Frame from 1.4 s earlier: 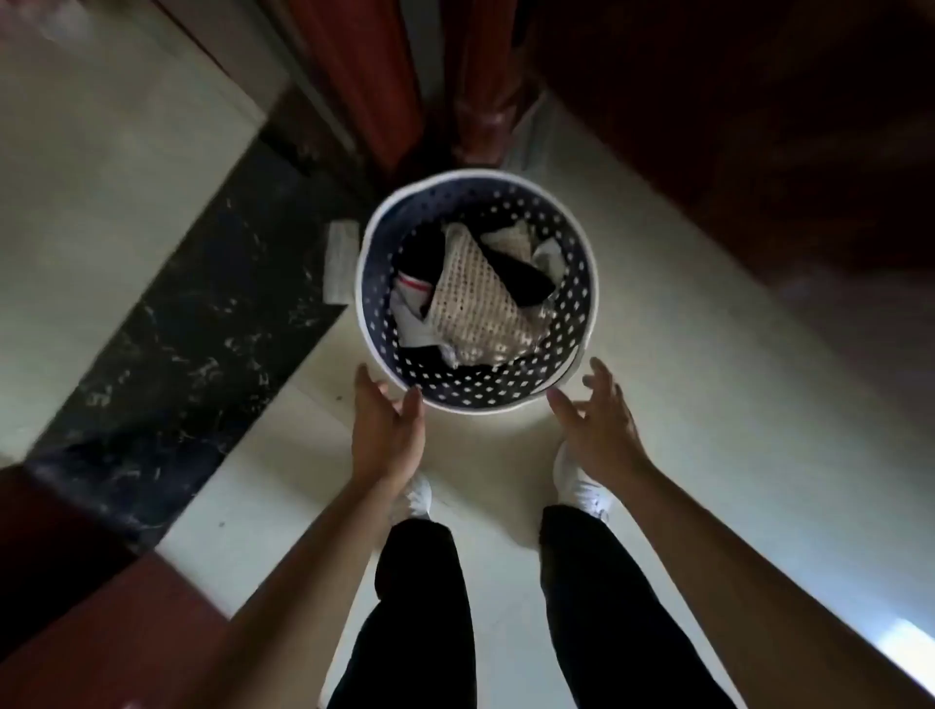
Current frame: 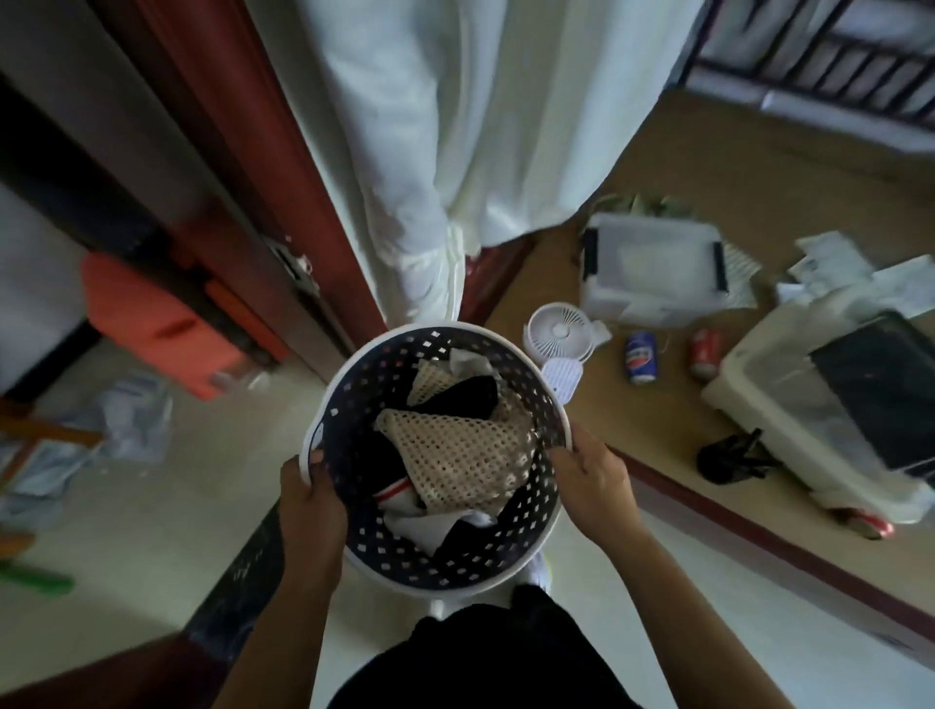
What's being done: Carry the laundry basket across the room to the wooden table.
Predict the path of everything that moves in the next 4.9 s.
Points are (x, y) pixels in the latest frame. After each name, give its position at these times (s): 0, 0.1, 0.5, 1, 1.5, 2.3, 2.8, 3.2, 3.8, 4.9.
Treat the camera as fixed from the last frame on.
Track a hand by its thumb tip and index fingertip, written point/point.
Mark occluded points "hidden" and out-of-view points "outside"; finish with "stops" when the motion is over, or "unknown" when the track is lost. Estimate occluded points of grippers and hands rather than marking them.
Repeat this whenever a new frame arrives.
round perforated laundry basket with clothes: (437, 459) (441, 448) (538, 544) outside outside hidden hidden hidden hidden outside
left hand: (325, 459)/(337, 471) (327, 449)/(331, 447) (431, 468)/(438, 435) outside outside unknown
right hand: (559, 454)/(536, 436) (571, 444)/(543, 417) (683, 629)/(704, 586) outside unknown

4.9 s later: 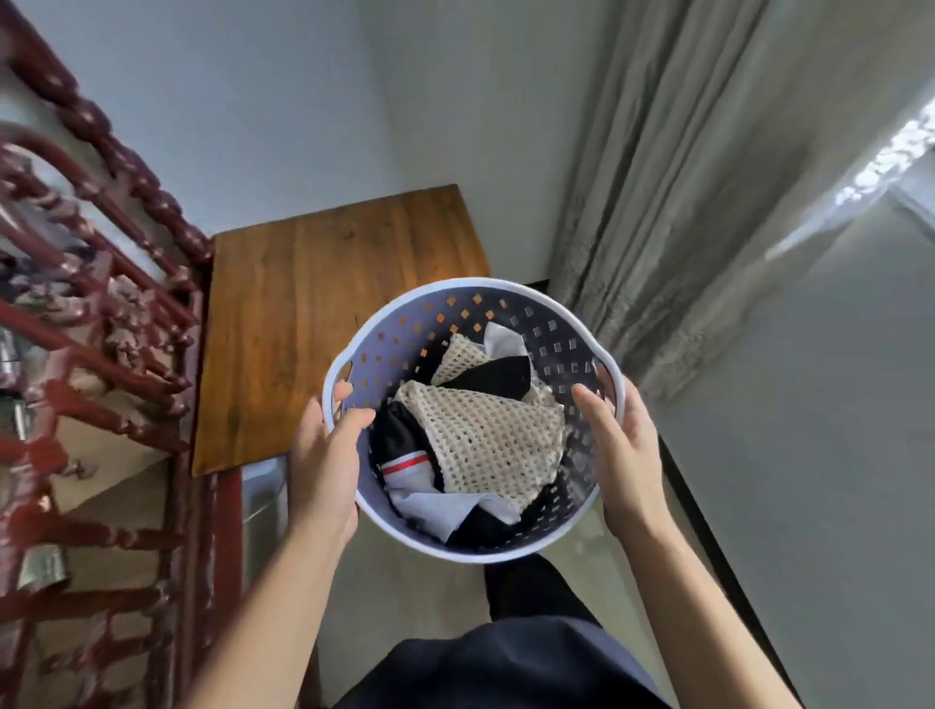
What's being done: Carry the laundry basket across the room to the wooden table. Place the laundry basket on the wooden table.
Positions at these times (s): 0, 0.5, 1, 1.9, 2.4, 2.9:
round perforated laundry basket with clothes: (472, 420) (328, 292) (273, 250) (281, 239) (238, 203) (206, 188)
left hand: (371, 409)/(361, 383) (242, 325)/(227, 318) (217, 271)/(208, 261) (240, 302)/(221, 296) (222, 249)/(199, 243) (191, 240)/(191, 248)
right hand: (577, 387)/(582, 363) (403, 231)/(391, 216) (328, 225)/(331, 210) (330, 249)/(350, 195) (273, 237)/(311, 190) (241, 214)/(273, 172)

